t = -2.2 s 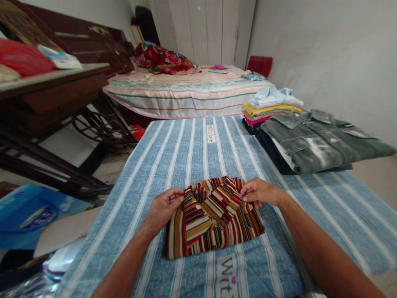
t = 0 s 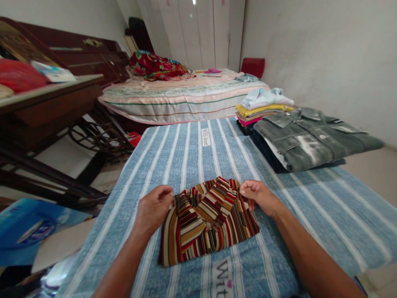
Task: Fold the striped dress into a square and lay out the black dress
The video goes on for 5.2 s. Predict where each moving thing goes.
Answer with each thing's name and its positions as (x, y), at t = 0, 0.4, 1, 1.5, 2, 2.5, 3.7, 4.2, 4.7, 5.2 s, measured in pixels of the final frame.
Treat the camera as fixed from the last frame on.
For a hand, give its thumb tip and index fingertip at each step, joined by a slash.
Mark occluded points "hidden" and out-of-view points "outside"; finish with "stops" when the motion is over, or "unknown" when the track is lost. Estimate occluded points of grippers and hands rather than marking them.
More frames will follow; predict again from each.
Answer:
left hand: (177, 194)/(177, 193) (225, 184)/(219, 182) (221, 200)/(216, 200) (218, 184)/(217, 184) (216, 190)/(218, 180) (185, 201)/(191, 196) (198, 199)/(200, 200) (198, 200)/(202, 199) (194, 200)/(195, 204) (192, 205)/(204, 203)
right hand: (240, 191)/(243, 194) (240, 192)/(243, 195) (238, 198)/(236, 192) (235, 194)/(240, 195) (236, 195)/(242, 198) (237, 194)/(242, 197) (214, 187)/(218, 191) (230, 191)/(232, 191) (241, 194)/(233, 186) (240, 197)/(235, 189)

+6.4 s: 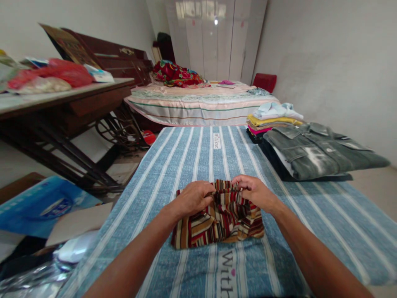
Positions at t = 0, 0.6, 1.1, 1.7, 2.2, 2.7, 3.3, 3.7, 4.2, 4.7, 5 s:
left hand: (209, 198)/(213, 202) (208, 197)/(218, 195) (216, 199)/(221, 197) (216, 193)/(222, 194) (214, 195)/(218, 191) (202, 196)/(210, 195) (201, 195)/(209, 192) (199, 199)/(202, 198) (198, 197)/(203, 197) (201, 194)/(206, 193) (195, 191)/(195, 195)
right hand: (242, 196)/(232, 188) (240, 199)/(235, 198) (238, 194)/(239, 200) (238, 193)/(234, 188) (235, 191)/(231, 190) (231, 194)/(228, 192) (220, 194)/(217, 191) (221, 191)/(217, 190) (220, 194)/(214, 191) (215, 195)/(210, 191) (215, 195)/(211, 194)

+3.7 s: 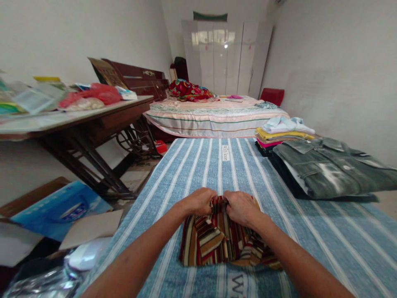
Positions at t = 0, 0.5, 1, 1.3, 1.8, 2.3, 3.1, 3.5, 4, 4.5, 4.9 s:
left hand: (209, 211)/(212, 210) (208, 209)/(213, 209) (212, 206)/(216, 205) (206, 203)/(205, 207) (200, 211)/(204, 205) (202, 213)/(206, 209) (201, 214)/(206, 207) (203, 202)/(206, 202) (204, 202)/(209, 196) (205, 198)/(208, 198) (209, 196)/(211, 195)
right hand: (231, 204)/(227, 203) (230, 207)/(224, 204) (225, 208)/(220, 204) (225, 208)/(221, 206) (224, 207)/(221, 205) (222, 207)/(215, 203) (213, 209)/(211, 206) (214, 204)/(211, 204) (223, 203)/(219, 199) (246, 205)/(242, 204) (246, 206)/(241, 204)

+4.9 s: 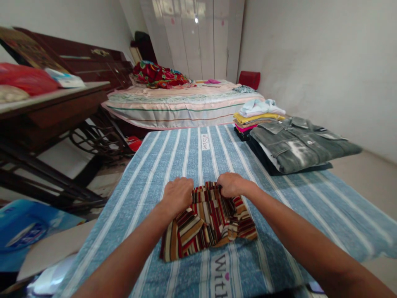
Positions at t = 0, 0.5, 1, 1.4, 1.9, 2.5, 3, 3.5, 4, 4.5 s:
left hand: (187, 191)/(189, 190) (233, 201)/(233, 203) (233, 201)/(231, 198) (234, 200)/(230, 195) (237, 200)/(228, 190) (238, 202)/(230, 188) (237, 207)/(238, 200) (238, 209)/(235, 198) (228, 201)/(232, 197) (223, 197)/(227, 199)
right hand: (225, 194)/(221, 193) (225, 191)/(221, 193) (228, 185)/(231, 191) (231, 190)/(232, 190) (230, 193)/(229, 189) (234, 195)/(226, 196) (220, 187)/(225, 193) (220, 192)/(219, 192) (223, 187)/(218, 190) (228, 191)/(225, 196)

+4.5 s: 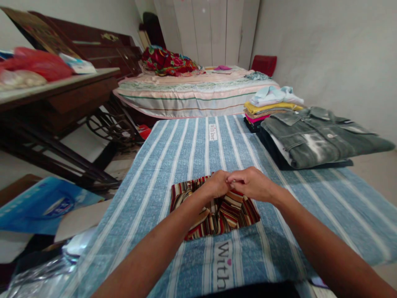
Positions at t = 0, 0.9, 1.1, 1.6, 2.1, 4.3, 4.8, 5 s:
left hand: (228, 187)/(232, 190) (204, 211)/(214, 213) (205, 212)/(207, 217) (209, 205)/(212, 212) (210, 201)/(211, 204) (214, 224)/(220, 220) (219, 224)/(220, 220) (219, 224)/(221, 221)
right hand: (233, 182)/(230, 187) (227, 206)/(224, 211) (228, 206)/(223, 210) (223, 202)/(221, 206) (222, 202)/(220, 206) unknown

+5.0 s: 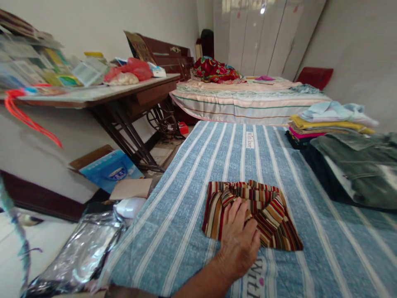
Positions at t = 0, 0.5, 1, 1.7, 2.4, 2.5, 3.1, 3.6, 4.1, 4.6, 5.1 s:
red and brown striped dress: (250, 214) (249, 212) (245, 212) stops
left hand: (254, 230)/(256, 227) (252, 227)/(257, 223) (232, 202)/(236, 197) (229, 183)/(227, 184) (229, 187)/(228, 182) (228, 187)/(228, 182) (224, 191)/(229, 190) (232, 186)/(234, 183) (234, 187)/(238, 188) (232, 187)/(235, 190) (232, 188)/(235, 190)

